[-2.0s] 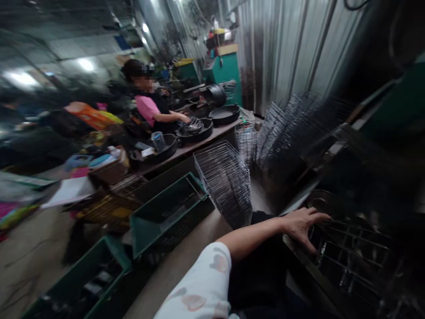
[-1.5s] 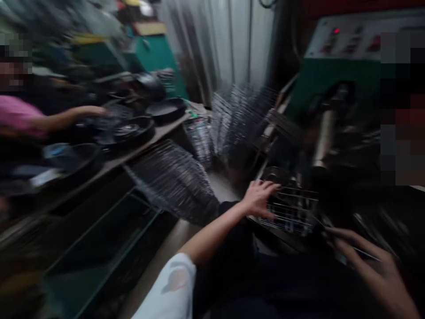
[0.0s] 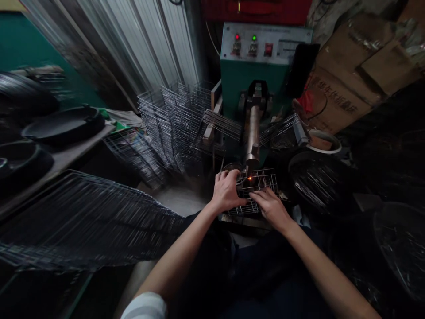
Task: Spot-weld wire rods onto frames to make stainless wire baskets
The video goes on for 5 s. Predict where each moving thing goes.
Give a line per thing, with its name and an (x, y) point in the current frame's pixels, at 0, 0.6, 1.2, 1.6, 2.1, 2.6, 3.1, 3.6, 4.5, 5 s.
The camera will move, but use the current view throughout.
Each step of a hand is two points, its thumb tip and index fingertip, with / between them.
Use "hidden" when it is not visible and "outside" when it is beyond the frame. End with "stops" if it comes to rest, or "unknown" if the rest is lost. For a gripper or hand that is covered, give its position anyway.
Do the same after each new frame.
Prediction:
welded wire basket: (254, 191) (248, 182) (245, 179) (244, 180) (250, 215) (254, 204) (253, 195) (249, 188) (242, 179) (243, 195)
bunch of short wire rods: hidden hidden (297, 195) (292, 196) (263, 221) hidden hidden hidden (286, 208) (279, 236)
left hand: (246, 201)/(241, 174) (245, 185)/(238, 161) (228, 201)/(217, 167) (226, 202)/(218, 177) (238, 224)/(239, 191) (243, 215)/(241, 184) (246, 204)/(243, 175) (245, 194)/(242, 166) (229, 194)/(217, 160) (224, 211)/(219, 183)
right hand: (262, 201)/(248, 195) (254, 182)/(253, 183) (292, 197)/(292, 185) (288, 202)/(292, 201) (264, 221)/(260, 222) (255, 216)/(246, 207) (260, 205)/(247, 196) (257, 195)/(247, 188) (279, 212)/(278, 204) (275, 221)/(278, 216)

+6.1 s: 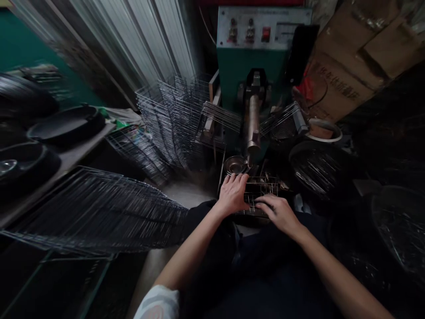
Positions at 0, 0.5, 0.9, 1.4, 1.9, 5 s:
welded wire basket: (256, 198) (256, 190) (254, 185) (254, 182) (251, 178) hidden
left hand: (248, 203)/(248, 178) (247, 200)/(246, 171) (246, 192)/(245, 164) (246, 190)/(244, 163) (247, 184)/(243, 159) (230, 148)/(229, 151)
right hand: (255, 206)/(251, 204) (260, 200)/(249, 192) (258, 192)/(249, 186) (260, 190)/(248, 183) (256, 181)/(252, 180) (268, 149)/(270, 151)

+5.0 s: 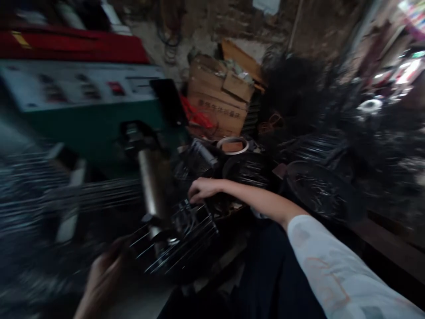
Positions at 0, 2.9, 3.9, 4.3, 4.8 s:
wire grid welding jig: (181, 232) (212, 238) (200, 235) (195, 233) (196, 229)
right hand: (192, 200)/(195, 202) (214, 226)/(213, 215) unknown

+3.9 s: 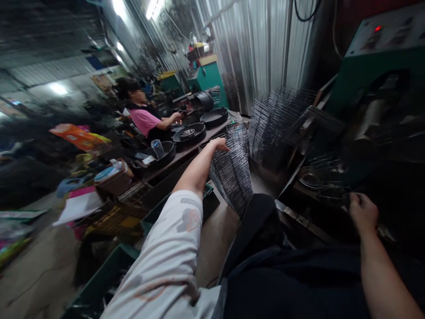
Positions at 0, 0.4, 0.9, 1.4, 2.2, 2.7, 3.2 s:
wire grid welding jig: (337, 190) (334, 186) (344, 186) (348, 187) stops
stack of nested wire baskets: (232, 170) (230, 164) (226, 157) (218, 160) (222, 161) (218, 144) (210, 143)
left hand: (231, 153)/(225, 144) (228, 150)/(223, 142) (221, 141)/(217, 137) (198, 154)/(194, 153) (221, 171)/(218, 165) (225, 159)/(220, 154) (215, 153)/(205, 150)

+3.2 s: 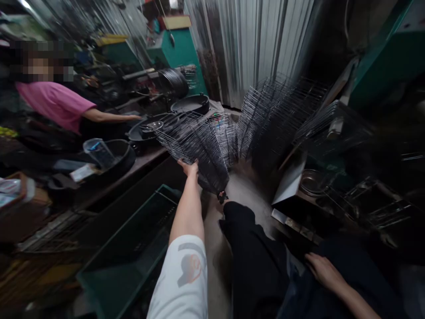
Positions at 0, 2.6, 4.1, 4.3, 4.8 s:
wire grid welding jig: (372, 202) (372, 202) (393, 207) (379, 204) outside
stack of nested wire baskets: (194, 149) (181, 140) (204, 147) stops
left hand: (201, 162)/(186, 159) (192, 156)/(176, 147) (257, 272)/(248, 277) (273, 245)/(261, 239) (330, 122)/(323, 118)
right hand: (311, 266)/(305, 259) (295, 252)/(296, 250) outside (413, 199)/(398, 201) outside

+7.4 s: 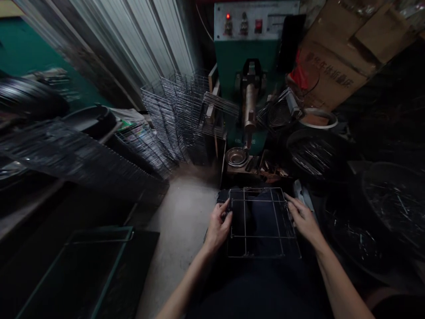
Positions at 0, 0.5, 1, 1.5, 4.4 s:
wire grid welding jig: (258, 222) (260, 223) (258, 227) (264, 235) (259, 222)
rectangular wire frame: (256, 222) (253, 222) (257, 228) (257, 233) (265, 221)
left hand: (232, 212)/(232, 199) (234, 216)/(232, 202) (229, 215)/(227, 200) (204, 213)/(206, 191) (230, 204)/(226, 195)

